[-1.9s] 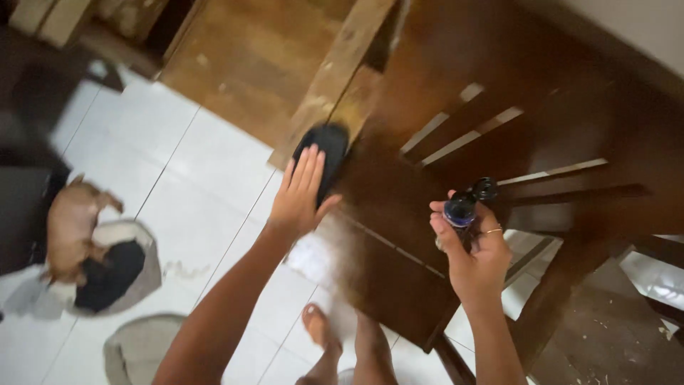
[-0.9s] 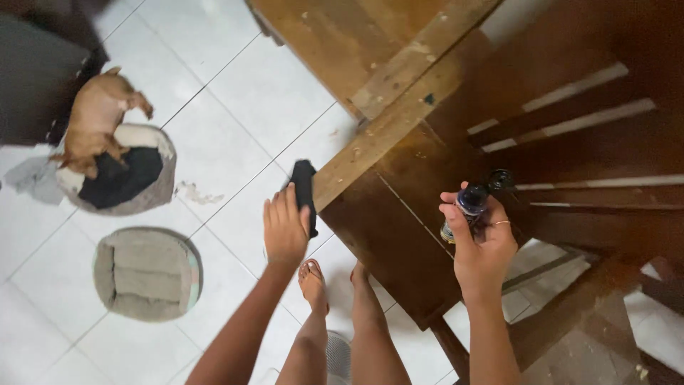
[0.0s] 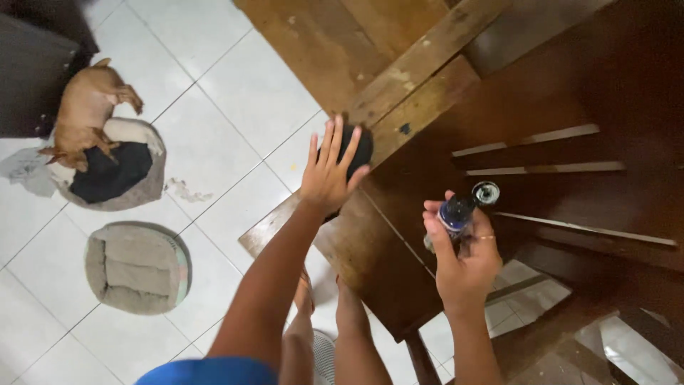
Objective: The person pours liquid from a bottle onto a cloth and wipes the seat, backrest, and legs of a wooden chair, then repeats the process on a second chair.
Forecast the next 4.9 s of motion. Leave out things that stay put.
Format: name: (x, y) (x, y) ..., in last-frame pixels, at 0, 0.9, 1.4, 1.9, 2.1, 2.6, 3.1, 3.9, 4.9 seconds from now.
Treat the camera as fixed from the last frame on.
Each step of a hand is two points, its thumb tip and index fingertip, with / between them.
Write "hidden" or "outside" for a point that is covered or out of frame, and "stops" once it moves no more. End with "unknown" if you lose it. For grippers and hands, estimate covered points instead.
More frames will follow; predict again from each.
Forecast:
black cloth: (351, 152) (283, 201) (418, 69) (350, 154) (392, 137) (387, 133) (522, 62) (485, 128) (447, 141)
small bottle with black flip cap: (451, 219) (442, 232) (527, 233) (486, 221) (463, 216) (470, 260) (536, 306) (507, 307) (475, 304)
left hand: (370, 166)/(357, 126) (293, 202)/(278, 177) (447, 86)/(447, 44) (372, 141)/(370, 104) (419, 106)/(426, 68) (409, 122)/(421, 83) (518, 78)/(490, 18) (502, 136)/(460, 93) (460, 130)/(420, 102)
right hand: (437, 221)/(453, 198) (426, 233)/(440, 211) (501, 233)/(523, 212) (467, 221)/(489, 204) (444, 214)/(466, 199) (452, 256)/(471, 243) (513, 300)/(540, 284) (487, 300)/(507, 289) (459, 302)/(478, 287)

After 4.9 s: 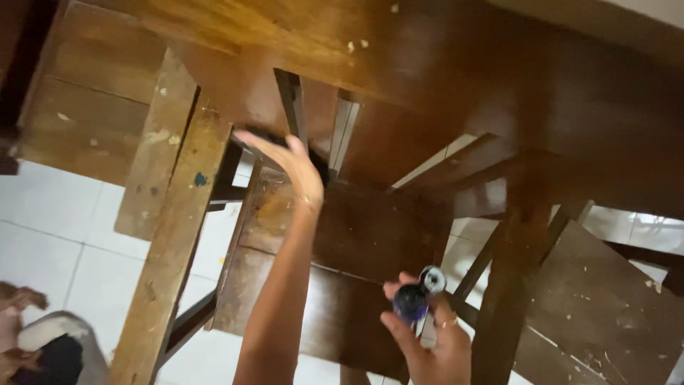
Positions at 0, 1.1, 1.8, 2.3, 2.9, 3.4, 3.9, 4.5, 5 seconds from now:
black cloth: (291, 152) (258, 168) (227, 206) (254, 204) (298, 165) (272, 83) (326, 161) (326, 182) (322, 185)
small bottle with black flip cap: (410, 305) (397, 302) (342, 270) (337, 349) (414, 273) (438, 277) (432, 269) (409, 278) (380, 290)
left hand: (288, 135)/(239, 133) (225, 176)/(241, 143) (160, 215)/(192, 169) (192, 204)/(220, 169) (273, 149)/(281, 144) (333, 132)/(284, 94) (368, 185)/(344, 156) (322, 187)/(304, 152) (316, 197)/(305, 157)
right hand: (391, 315)/(406, 282) (374, 315)/(386, 285) (319, 286)/(322, 242) (313, 384)/(311, 329) (400, 290)/(403, 252) (424, 286)/(426, 249) (419, 279)/(423, 246) (393, 291)/(399, 256) (366, 303)/(375, 269)

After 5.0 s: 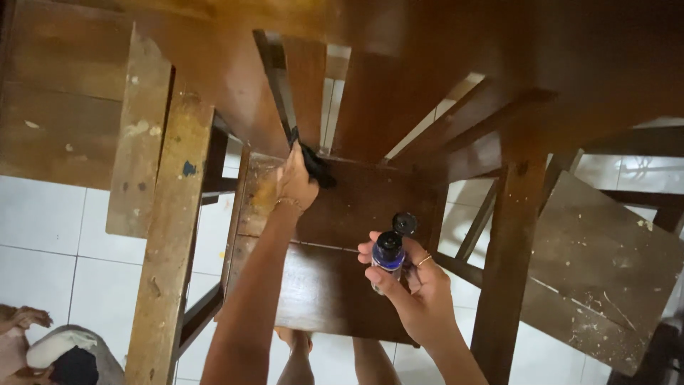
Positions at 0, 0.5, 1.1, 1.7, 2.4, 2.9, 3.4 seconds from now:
black cloth: (314, 166) (309, 159) (325, 197) (322, 155) (354, 145) (377, 158) (264, 315)
small bottle with black flip cap: (387, 259) (423, 255) (449, 268) (449, 263) (490, 272) (484, 274) (585, 331)
left hand: (309, 179)/(294, 139) (311, 176)/(293, 139) (322, 192)/(314, 187) (335, 173)/(324, 152) (397, 170)/(388, 153) (375, 181)/(375, 162) (245, 327)/(245, 314)
right hand: (375, 273)/(379, 239) (407, 261)/(410, 232) (439, 275)/(440, 244) (437, 271)/(438, 241) (476, 281)/(479, 247) (470, 286)/(473, 252) (565, 343)/(561, 295)

